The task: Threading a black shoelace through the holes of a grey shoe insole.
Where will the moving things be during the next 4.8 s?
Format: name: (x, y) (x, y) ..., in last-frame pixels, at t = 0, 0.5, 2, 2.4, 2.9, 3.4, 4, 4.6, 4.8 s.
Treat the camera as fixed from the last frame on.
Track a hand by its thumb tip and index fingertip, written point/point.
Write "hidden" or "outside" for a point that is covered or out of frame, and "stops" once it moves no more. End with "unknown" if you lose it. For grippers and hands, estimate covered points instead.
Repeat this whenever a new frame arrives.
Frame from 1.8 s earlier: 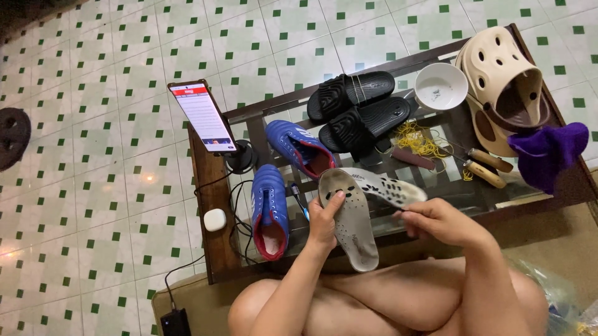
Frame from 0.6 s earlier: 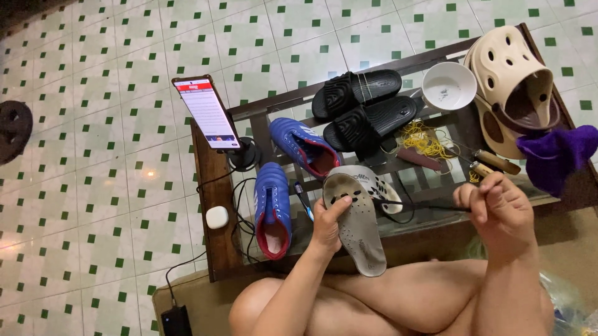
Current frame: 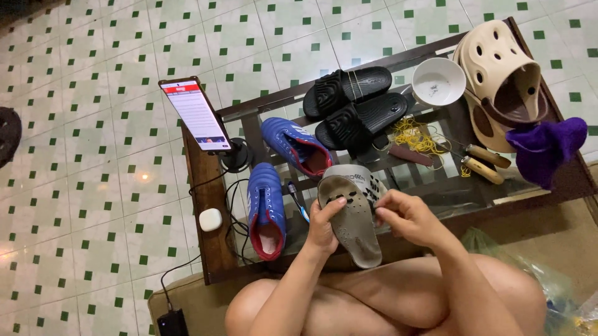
grey perforated insole: (352, 221) (356, 225) (354, 241) (357, 232) (356, 233) (359, 234) (358, 228) (359, 231) (363, 236)
black shoelace: (377, 207) (371, 200) (365, 209) (364, 207) (373, 209) (392, 230) (375, 205) stops
left hand: (345, 198)/(341, 195) (350, 200)/(346, 197) (363, 214)/(360, 204) (364, 205)/(359, 201) (361, 203)/(357, 200) (364, 209)/(363, 200) (359, 200)/(356, 200) (363, 206)/(359, 201) (364, 207)/(361, 205)
right hand: (382, 212)/(377, 210) (375, 208)/(368, 206) (370, 212)/(367, 205) (369, 210)/(364, 206) (387, 219)/(386, 228) (443, 290)/(440, 294) (387, 214)/(376, 208) (375, 213)/(366, 196) (373, 214)/(365, 196)

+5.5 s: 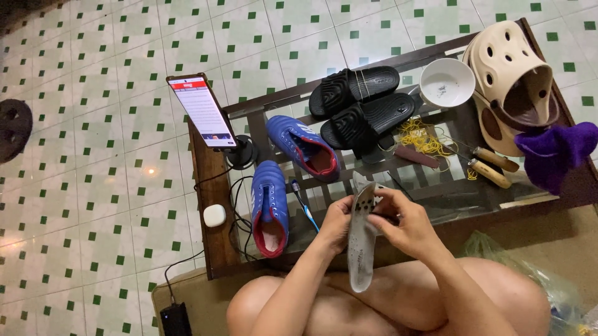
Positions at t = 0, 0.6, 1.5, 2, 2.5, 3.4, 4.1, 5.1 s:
grey perforated insole: (361, 238) (352, 235) (346, 232) (354, 230) (375, 237) (399, 223) (377, 232) (375, 229)
second grey perforated insole: (364, 182) (366, 177) (373, 175) (370, 173) (383, 176) (403, 163) (377, 178) (377, 175)
black shoelace: (381, 211) (372, 212) (383, 211) (385, 213) (378, 206) (363, 194) (348, 204) (355, 207)
left hand: (368, 207)/(365, 205) (357, 202)/(358, 198) (361, 205)/(364, 195) (359, 200)/(362, 196) (336, 196)/(341, 191) (332, 189)/(337, 182) (343, 190)/(342, 184) (357, 204)/(352, 187)
right hand: (373, 215)/(373, 194) (381, 208)/(369, 210) (367, 211)/(366, 205) (367, 221)/(367, 197) (387, 222)/(388, 202) (416, 195)/(406, 193) (380, 202)/(379, 199) (381, 203)/(379, 199)

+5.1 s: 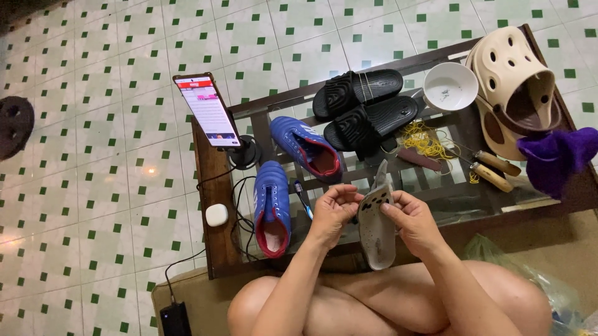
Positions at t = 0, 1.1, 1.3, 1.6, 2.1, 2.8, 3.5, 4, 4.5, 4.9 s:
grey perforated insole: (377, 230) (377, 229) (376, 228) (378, 226) (378, 228) (385, 235) (372, 221) (386, 213) (362, 217) (357, 216)
second grey perforated insole: (381, 175) (382, 175) (379, 174) (382, 172) (380, 172) (377, 178) (369, 187) (378, 175) (372, 180) (372, 187)
black shoelace: (357, 207) (358, 207) (358, 207) (357, 206) (355, 206) (354, 213) (352, 212) (363, 208) (368, 199) (390, 213)
left hand: (359, 205)/(354, 187) (366, 206)/(367, 204) (364, 206)/(367, 201) (367, 204)/(368, 203) (368, 203)/(366, 204) (374, 204)/(370, 211) (360, 208)/(363, 209) (373, 220)/(375, 199) (355, 198)/(356, 198) (346, 195)/(343, 191)
right hand: (383, 203)/(382, 200) (381, 203)/(380, 199) (382, 203)/(380, 200) (381, 202)/(379, 199) (389, 196)/(378, 194) (378, 204)/(380, 205) (371, 207)/(371, 205) (387, 202)/(388, 209) (378, 204)/(378, 204) (427, 224)/(431, 225)

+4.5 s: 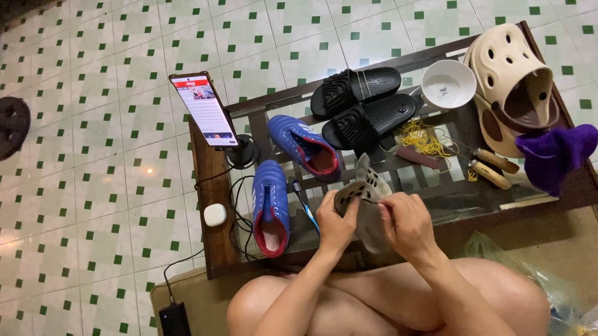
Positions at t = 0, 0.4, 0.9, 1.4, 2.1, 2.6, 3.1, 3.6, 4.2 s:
grey perforated insole: (363, 217) (357, 215) (363, 219) (369, 222) (371, 224) (378, 231) (379, 237) (377, 220) (374, 225)
second grey perforated insole: (372, 180) (372, 187) (376, 187) (377, 176) (378, 175) (385, 174) (405, 194) (360, 176) (357, 177)
black shoelace: (368, 199) (390, 212) (389, 204) (381, 199) (387, 207) (379, 205) (393, 206) (383, 198) (383, 208)
left hand: (355, 197)/(356, 197) (346, 195)/(343, 191) (355, 199)/(355, 200) (359, 207)/(361, 204) (360, 207)/(365, 202) (364, 221)/(371, 202) (364, 215)/(373, 200) (353, 204)/(363, 201) (356, 197)/(366, 202)
right hand: (378, 203)/(378, 203) (428, 224)/(432, 225) (445, 188)/(441, 185) (380, 203)/(378, 202) (378, 208)/(380, 200) (380, 213)/(380, 199) (381, 214)/(381, 193) (408, 191)/(395, 198) (374, 215)/(373, 197)

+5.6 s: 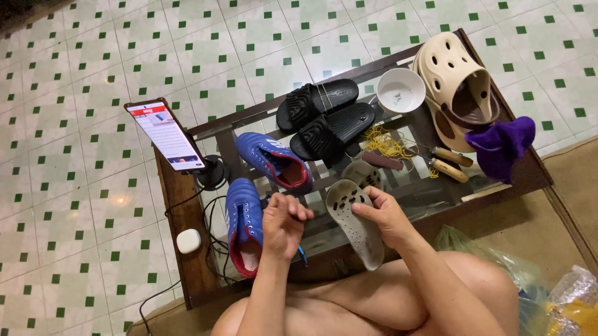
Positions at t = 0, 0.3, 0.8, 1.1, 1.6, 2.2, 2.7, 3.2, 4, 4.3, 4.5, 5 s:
grey perforated insole: (355, 224) (354, 228) (354, 227) (352, 228) (353, 229) (350, 227) (343, 225) (345, 227) (334, 221) (337, 222) (339, 218) (343, 218)
second grey perforated insole: (361, 173) (353, 173) (345, 174) (344, 176) (336, 180) (340, 180) (347, 180) (343, 176) (351, 192) (353, 191) (353, 186) (354, 178)
black shoelace: (320, 209) (326, 221) (322, 220) (320, 218) (323, 220) (328, 218) (327, 215) (327, 215) (341, 222) (343, 222) (353, 213) (345, 204)
left hand: (279, 197)/(283, 205) (328, 209)/(333, 210) (336, 213)/(337, 220) (332, 207)/(334, 217) (328, 209)/(327, 225) (331, 210)/(341, 217) (332, 214)/(334, 215) (332, 210)/(336, 217) (321, 205)/(321, 212) (323, 207)/(322, 207) (322, 209)/(327, 202) (332, 214)/(332, 207)
right hand: (352, 204)/(360, 203) (349, 206)/(356, 205) (345, 212)/(352, 206) (342, 217)/(346, 207) (338, 216)/(352, 194) (343, 212)/(345, 210) (344, 212)/(345, 211) (341, 212)/(339, 210) (356, 238)/(355, 234) (365, 244)/(370, 242) (381, 211)/(379, 213) (344, 207)/(339, 193)

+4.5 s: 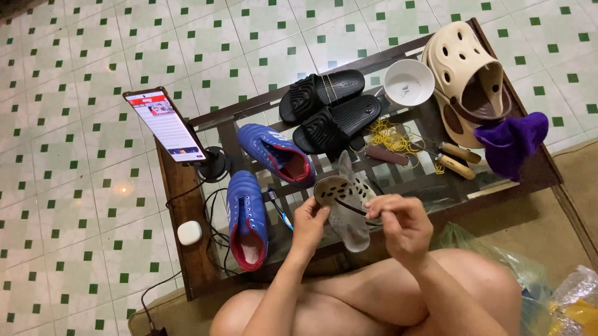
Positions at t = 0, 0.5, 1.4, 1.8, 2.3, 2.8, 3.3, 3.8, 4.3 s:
grey perforated insole: (343, 215) (346, 215) (351, 224) (351, 226) (350, 226) (349, 222) (353, 222) (362, 227) (373, 225)
second grey perforated insole: (357, 183) (359, 175) (361, 176) (363, 179) (362, 181) (347, 172) (350, 164) (359, 166) (376, 159)
black shoelace: (356, 211) (349, 201) (339, 208) (339, 210) (339, 209) (341, 200) (348, 198) (351, 204) (324, 193)
left hand: (325, 206)/(330, 199) (335, 211)/(335, 204) (339, 217)/(346, 207) (336, 217)/(345, 208) (338, 217)/(344, 208) (330, 208)/(330, 203) (331, 209)/(336, 204) (333, 206)/(335, 210) (295, 191)/(300, 194)
right hand: (385, 209)/(383, 211) (347, 204)/(343, 190) (344, 205)/(341, 196) (343, 208)/(338, 205) (344, 208)/(341, 202) (356, 210)/(350, 212) (347, 210)/(347, 207) (353, 211)/(352, 209) (364, 206)/(364, 208)

